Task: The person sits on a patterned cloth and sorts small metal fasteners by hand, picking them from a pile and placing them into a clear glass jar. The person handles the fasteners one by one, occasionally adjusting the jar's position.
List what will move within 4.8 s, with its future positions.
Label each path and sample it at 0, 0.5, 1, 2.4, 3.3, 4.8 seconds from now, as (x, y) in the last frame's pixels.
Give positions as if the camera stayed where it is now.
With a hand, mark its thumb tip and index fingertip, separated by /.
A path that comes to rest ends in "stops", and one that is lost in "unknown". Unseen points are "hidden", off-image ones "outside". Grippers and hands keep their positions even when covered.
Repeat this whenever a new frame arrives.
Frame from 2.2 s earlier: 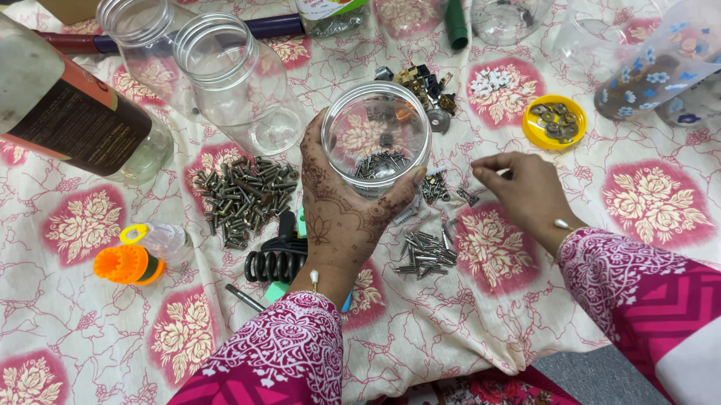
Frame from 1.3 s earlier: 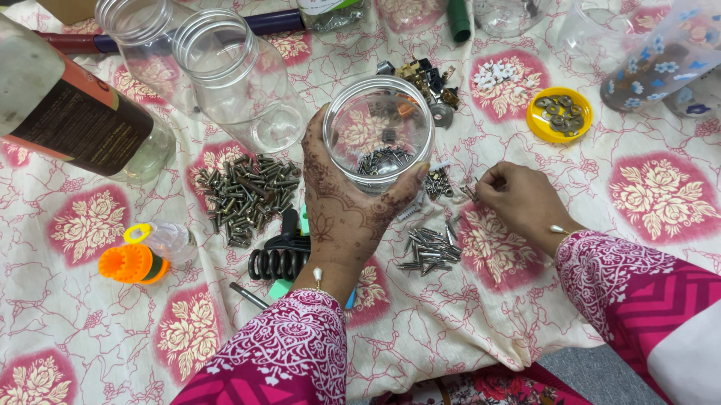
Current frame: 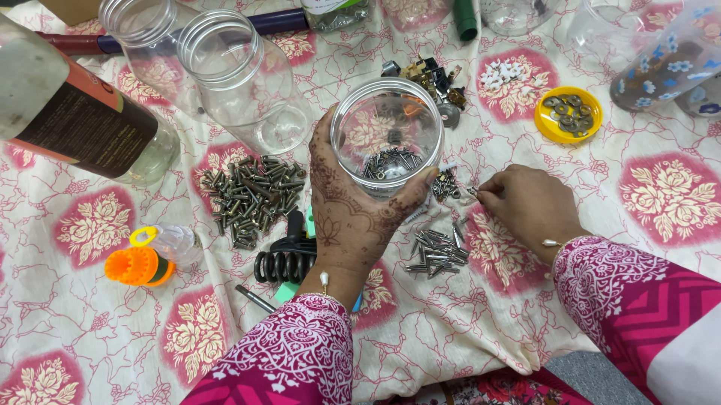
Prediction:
small metal screw: hidden (484, 182) (413, 108) hidden hidden hidden
right hand: (483, 198)/(486, 197) (487, 188)/(492, 191) (424, 116)/(430, 112) (477, 196)/(480, 190) (487, 142)/(481, 129) (452, 116)/(445, 108)

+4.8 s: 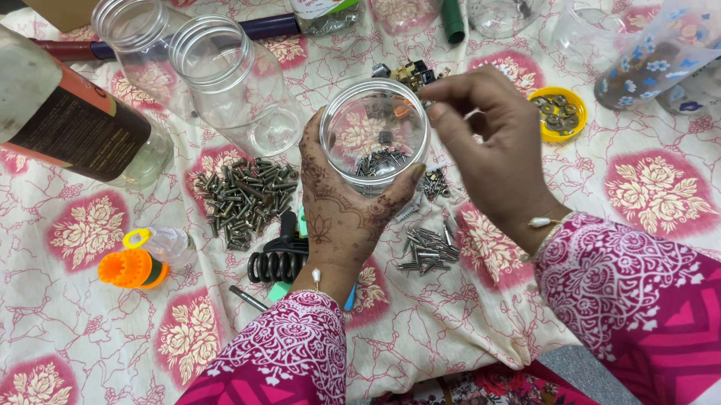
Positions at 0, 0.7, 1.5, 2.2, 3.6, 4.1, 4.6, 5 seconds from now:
small metal screw: hidden (472, 193) (426, 90) hidden hidden hidden hidden hidden
small metal screw: hidden hidden hidden (463, 189) (444, 95) hidden hidden hidden
small metal screw: hidden hidden hidden hidden hidden hidden (472, 188) (435, 99)
right hand: (439, 113)/(431, 105) (481, 202)/(476, 192) (429, 109)/(428, 92) (481, 201)/(472, 188) (453, 118)/(448, 109) (474, 202)/(472, 192) (477, 193)/(480, 189) (445, 107)/(448, 101)

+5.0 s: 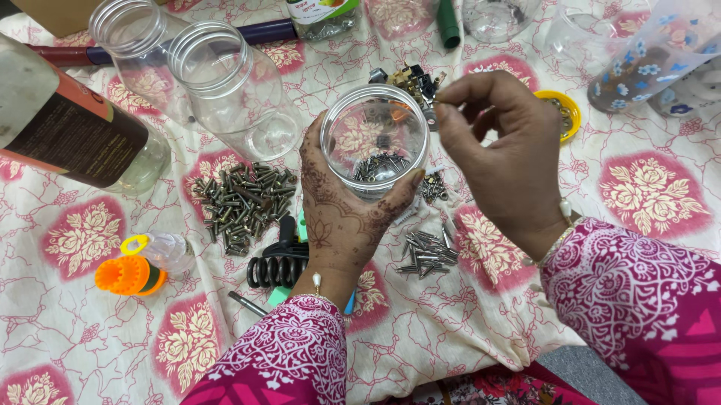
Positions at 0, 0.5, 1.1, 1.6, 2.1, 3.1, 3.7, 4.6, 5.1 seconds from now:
clear jar with small screws: (376, 144) (378, 141) (377, 143) (377, 143) (376, 144) (377, 140) (372, 146) (360, 123) (354, 137)
small metal screw: hidden (472, 197) (471, 201) (466, 163) (455, 107) hidden hidden hidden hidden
left hand: (420, 177)/(325, 116) (422, 179)/(324, 112) (422, 182)/(326, 114) (420, 181)/(325, 114) (421, 180)/(322, 115) (421, 180)/(327, 115) (418, 178)/(323, 120) (410, 164)/(303, 112) (407, 166)/(299, 117)
right hand: (442, 110)/(445, 104) (477, 175)/(471, 164) (476, 208)/(481, 200) (468, 171)/(471, 169) (458, 117)/(453, 110) (463, 201)/(466, 196) (412, 133)/(408, 122) (446, 177)/(452, 172) (438, 173)/(432, 165)

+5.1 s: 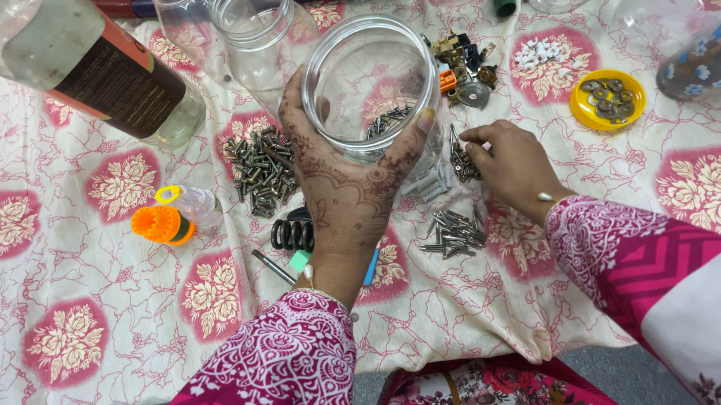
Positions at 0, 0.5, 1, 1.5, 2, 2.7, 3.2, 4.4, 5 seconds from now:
clear jar with small screws: (374, 94) (387, 107) (396, 111) (391, 112) (387, 118) (386, 110) (391, 108) (392, 108) (393, 98)
left hand: (430, 131)/(316, 69) (438, 141)/(327, 74) (446, 151)/(339, 82) (438, 154)/(337, 84) (433, 158)/(326, 86) (440, 151)/(325, 82) (438, 149)/(333, 82) (440, 148)/(336, 83) (441, 135)/(333, 70)
right hand: (467, 147)/(462, 137) (486, 158)/(461, 143) (437, 134)/(433, 127) (451, 130)/(460, 124) (423, 37)/(417, 14) (479, 144)/(458, 136) (466, 135)/(469, 130) (459, 130)/(466, 114) (474, 160)/(462, 150)

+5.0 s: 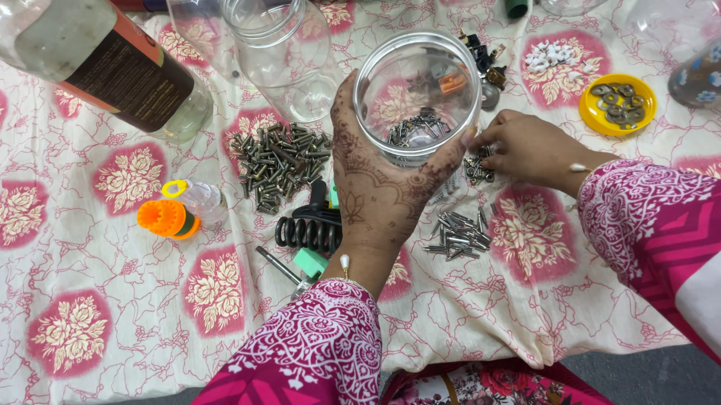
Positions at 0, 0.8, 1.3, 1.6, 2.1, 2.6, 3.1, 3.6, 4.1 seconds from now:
small metal screw: hidden (502, 127) (439, 59) hidden hidden hidden hidden hidden hidden
small metal screw: hidden hidden hidden hidden (482, 149) (490, 130) (530, 46) hidden hidden
left hand: (465, 141)/(357, 72) (464, 153)/(364, 76) (463, 154)/(364, 76) (464, 156)/(363, 76) (469, 159)/(368, 75) (465, 157)/(368, 73) (465, 158)/(366, 73) (470, 161)/(368, 75) unknown
right hand: (487, 165)/(474, 155) (514, 125)/(504, 124) (474, 56)/(461, 44) (515, 98)/(509, 92) (486, 158)/(489, 150) (489, 132)/(497, 131) (513, 60)/(525, 53) (489, 178)/(485, 161) (504, 163)/(504, 156)

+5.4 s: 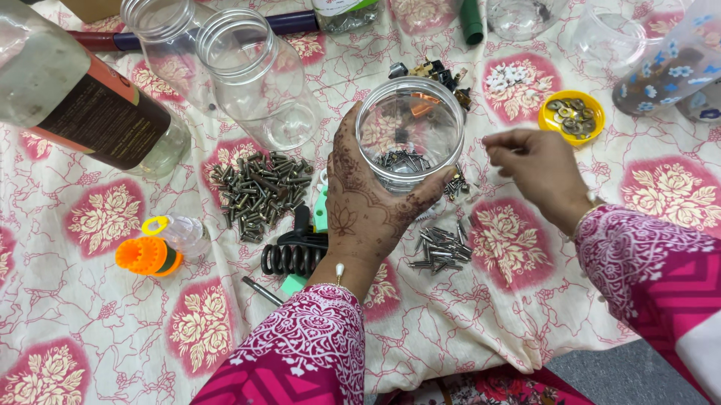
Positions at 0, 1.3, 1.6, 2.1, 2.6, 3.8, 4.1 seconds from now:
small metal screw: hidden hidden (460, 187) (482, 125) hidden hidden hidden
small metal screw: hidden hidden hidden hidden hidden (451, 189) (473, 139)
right hand: (489, 150)/(484, 141) (469, 120)/(466, 118) (466, 195)/(468, 186) (478, 127)/(480, 127) (460, 141)/(461, 136) (457, 196)/(465, 187) (473, 143)/(477, 140)

